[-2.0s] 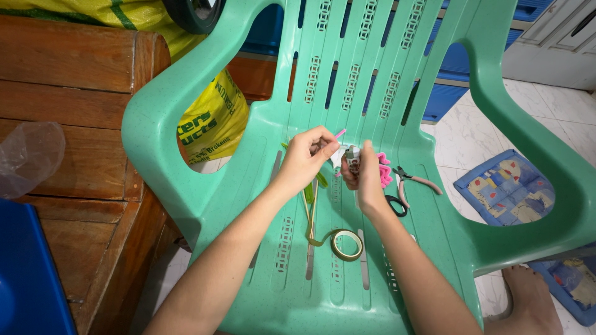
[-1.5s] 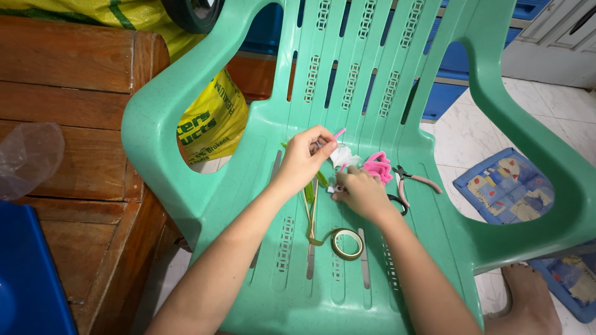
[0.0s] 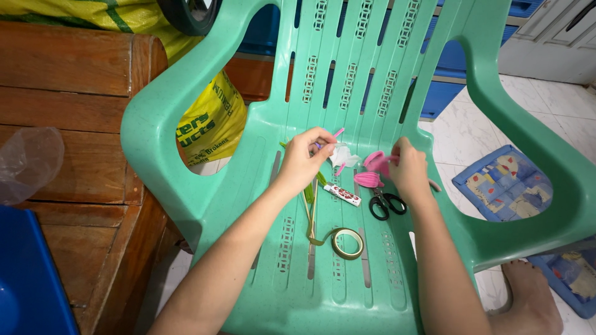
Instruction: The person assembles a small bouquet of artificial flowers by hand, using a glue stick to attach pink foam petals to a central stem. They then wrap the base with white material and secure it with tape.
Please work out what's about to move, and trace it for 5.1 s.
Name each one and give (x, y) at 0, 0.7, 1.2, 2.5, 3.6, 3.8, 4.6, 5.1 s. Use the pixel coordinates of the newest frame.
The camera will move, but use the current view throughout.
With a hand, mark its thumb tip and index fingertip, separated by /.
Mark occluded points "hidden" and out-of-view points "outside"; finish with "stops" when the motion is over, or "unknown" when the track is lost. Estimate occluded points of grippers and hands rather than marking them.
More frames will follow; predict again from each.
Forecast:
thin clear glue applicator tip: hidden (329, 139) (341, 142) (342, 144) (336, 141) stops
pink ribbed petal: (384, 163) (369, 141) (370, 133) (369, 136) (367, 137) (367, 137) (364, 138) (363, 140)
left hand: (333, 148)/(334, 143) (341, 147)/(341, 141) (344, 150)/(346, 144) (349, 154)/(352, 147) (345, 147)/(344, 143) stops
right hand: (398, 161)/(398, 152) (365, 149)/(362, 145) (369, 143)/(367, 141) (366, 145)/(364, 144) (363, 146)/(362, 147) (363, 147)/(362, 149) (361, 148)/(359, 153) (360, 150)/(358, 153)

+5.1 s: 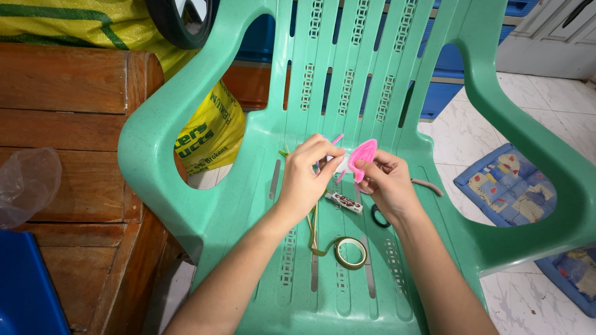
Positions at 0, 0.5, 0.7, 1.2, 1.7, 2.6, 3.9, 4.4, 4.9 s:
thin clear glue applicator tip: (339, 155) hidden hidden hidden hidden (341, 222) stops
pink ribbed petal: (362, 155) (360, 158) (358, 158) (364, 158) (404, 140) (361, 165) (336, 151) (329, 146) (332, 144)
pink ribbed petal: (364, 187) (364, 187) (364, 187) (364, 187) (364, 187) (364, 187) (375, 142) (359, 145) (357, 144)
left hand: (342, 159)/(340, 154) (342, 159)/(339, 156) (342, 160)/(340, 156) (324, 146)/(323, 141) (342, 211)/(342, 204) (339, 161)/(345, 161) (328, 146)/(330, 133) (329, 148)/(324, 135) (336, 157)/(329, 136)
right hand: (359, 161)/(358, 164) (357, 163)/(355, 164) (354, 164)/(353, 165) (362, 163)/(359, 161) (399, 143)/(400, 145) (360, 168)/(355, 167) (378, 156)/(379, 145) (363, 157)/(367, 138) (361, 158)/(367, 137)

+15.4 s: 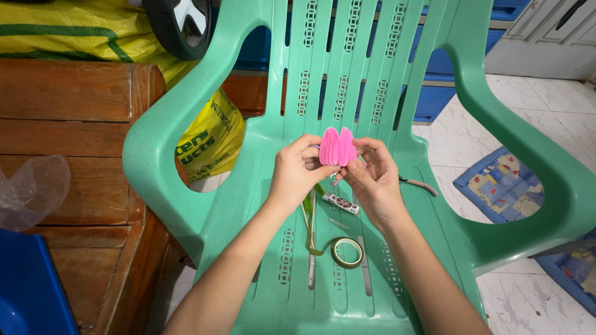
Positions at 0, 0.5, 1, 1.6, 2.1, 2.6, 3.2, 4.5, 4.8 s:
right hand: (350, 163)/(353, 141) (350, 163)/(353, 141) (351, 161)/(355, 141) (352, 162)/(356, 142) (351, 163)/(354, 141) (350, 163)/(353, 142) (347, 164)/(353, 147) (351, 163)/(353, 149) (335, 170)/(331, 157)

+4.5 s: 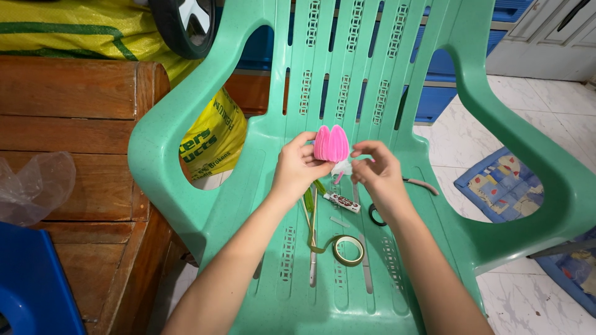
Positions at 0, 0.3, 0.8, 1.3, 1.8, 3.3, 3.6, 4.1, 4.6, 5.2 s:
pink ribbed petal: (322, 143) (328, 148) (330, 152) (326, 147) (331, 156) (340, 181) (340, 184) (341, 186) (342, 184) (341, 180)
pink ribbed petal: (338, 144) (344, 149) (346, 152) (343, 147) (348, 159) hidden hidden hidden hidden hidden
left hand: (333, 162)/(326, 139) (337, 169)/(330, 137) (340, 174)/(333, 136) (338, 170)/(330, 136) (334, 175)/(335, 143) (334, 199)/(342, 155) (335, 200)/(342, 154) (339, 203)/(344, 153) (336, 201)/(342, 151) (337, 200)/(341, 147)
right hand: (352, 162)/(354, 149) (337, 169)/(333, 157) (339, 171)/(334, 162) (334, 180)/(332, 157) (384, 146)/(383, 164) (348, 176)/(343, 175) (349, 186)/(338, 173) (341, 195)/(338, 189) (355, 178)/(351, 171) (350, 172)/(351, 172)

